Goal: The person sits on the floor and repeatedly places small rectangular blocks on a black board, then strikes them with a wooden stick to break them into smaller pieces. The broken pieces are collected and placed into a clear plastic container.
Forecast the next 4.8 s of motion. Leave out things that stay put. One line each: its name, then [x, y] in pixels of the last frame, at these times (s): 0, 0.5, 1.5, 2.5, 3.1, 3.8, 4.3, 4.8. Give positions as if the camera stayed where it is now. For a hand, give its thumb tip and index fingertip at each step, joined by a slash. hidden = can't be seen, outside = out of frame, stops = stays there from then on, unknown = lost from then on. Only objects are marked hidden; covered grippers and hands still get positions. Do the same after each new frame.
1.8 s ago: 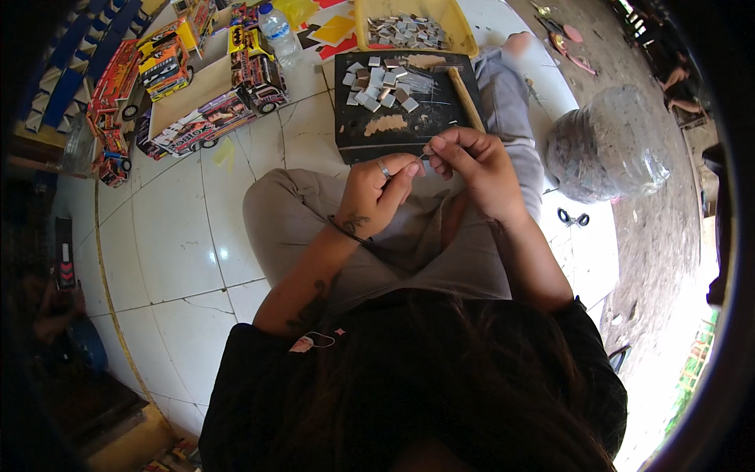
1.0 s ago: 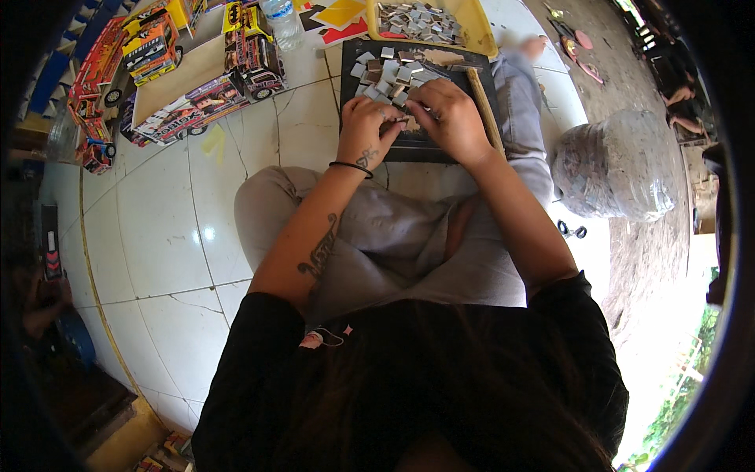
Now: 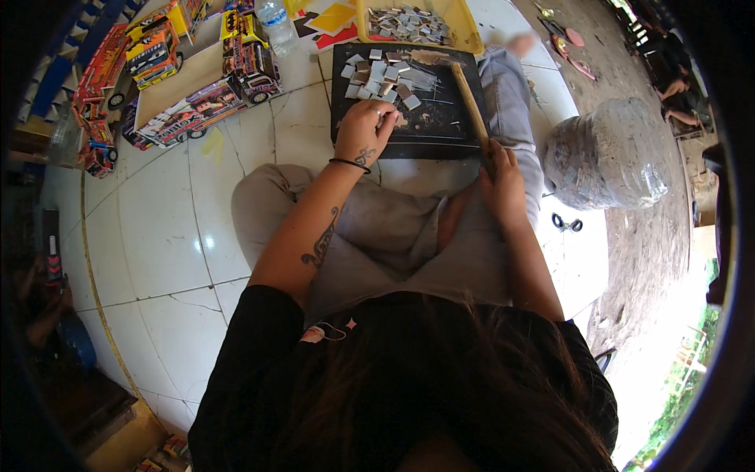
wooden-handled hammer: [471, 106] [450, 131] [459, 127] [450, 130] [447, 140] [474, 106] [461, 96] [461, 96]
small grey rectangular block: [399, 117] [396, 118] [400, 118] [399, 117] [400, 118] [390, 117] [406, 162] hidden
left hand: [395, 113]/[391, 110] [391, 111]/[388, 110] [396, 114]/[393, 111] [394, 112]/[391, 109] [394, 113]/[391, 109] [389, 121]/[390, 108] [394, 167]/[395, 158] [391, 118]/[388, 100]
right hand: [485, 169]/[494, 138] [494, 216]/[496, 177] [502, 214]/[501, 175] [497, 222]/[497, 180] [498, 220]/[498, 178] [487, 175]/[495, 140] [417, 159]/[412, 152] [445, 109]/[443, 103]

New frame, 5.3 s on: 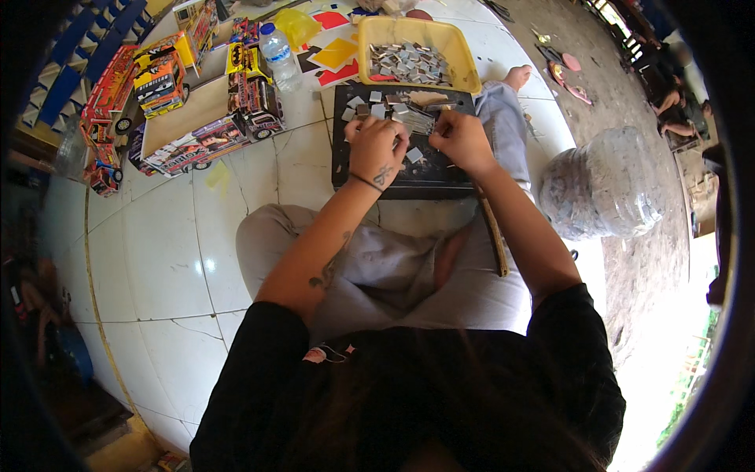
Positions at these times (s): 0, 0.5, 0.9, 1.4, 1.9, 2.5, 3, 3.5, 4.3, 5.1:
wooden-handled hammer: [483, 198] [483, 198] [483, 198] [483, 198] [483, 198] [483, 198] [472, 158] [453, 172] [448, 188] [468, 171]
left hand: [405, 144]/[402, 140] [393, 171]/[393, 161] [395, 170]/[393, 164] [395, 171]/[392, 164] [395, 171]/[392, 164] [400, 162]/[395, 162] stops
right hand: [434, 139]/[438, 138] [408, 153]/[411, 151] [406, 157]/[407, 155] [403, 157]/[404, 154] [403, 157]/[404, 153] [419, 162]/[423, 144] [490, 227]/[494, 194] [493, 259]/[488, 219] [490, 254]/[488, 214] [496, 238]/[495, 202]

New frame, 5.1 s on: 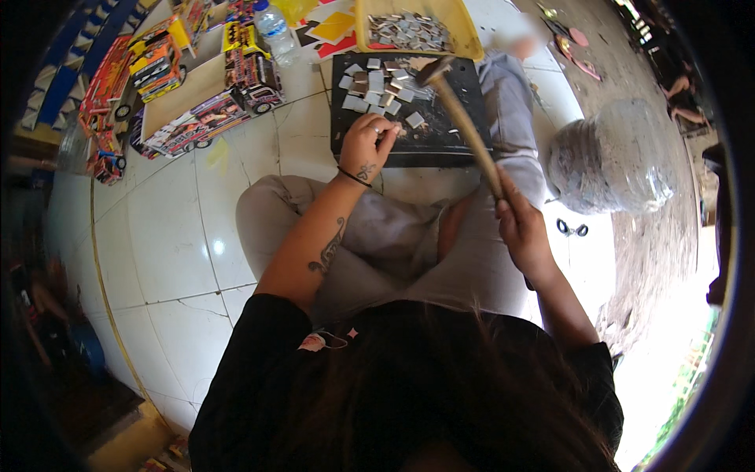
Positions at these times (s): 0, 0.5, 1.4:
small grey rectangular block: [399, 131] [418, 171] hidden
left hand: [396, 128]/[392, 127] [408, 159]/[406, 157] [417, 133]/[417, 121]
right hand: [502, 205]/[500, 167] [436, 173]/[438, 148] [427, 76]/[429, 78]

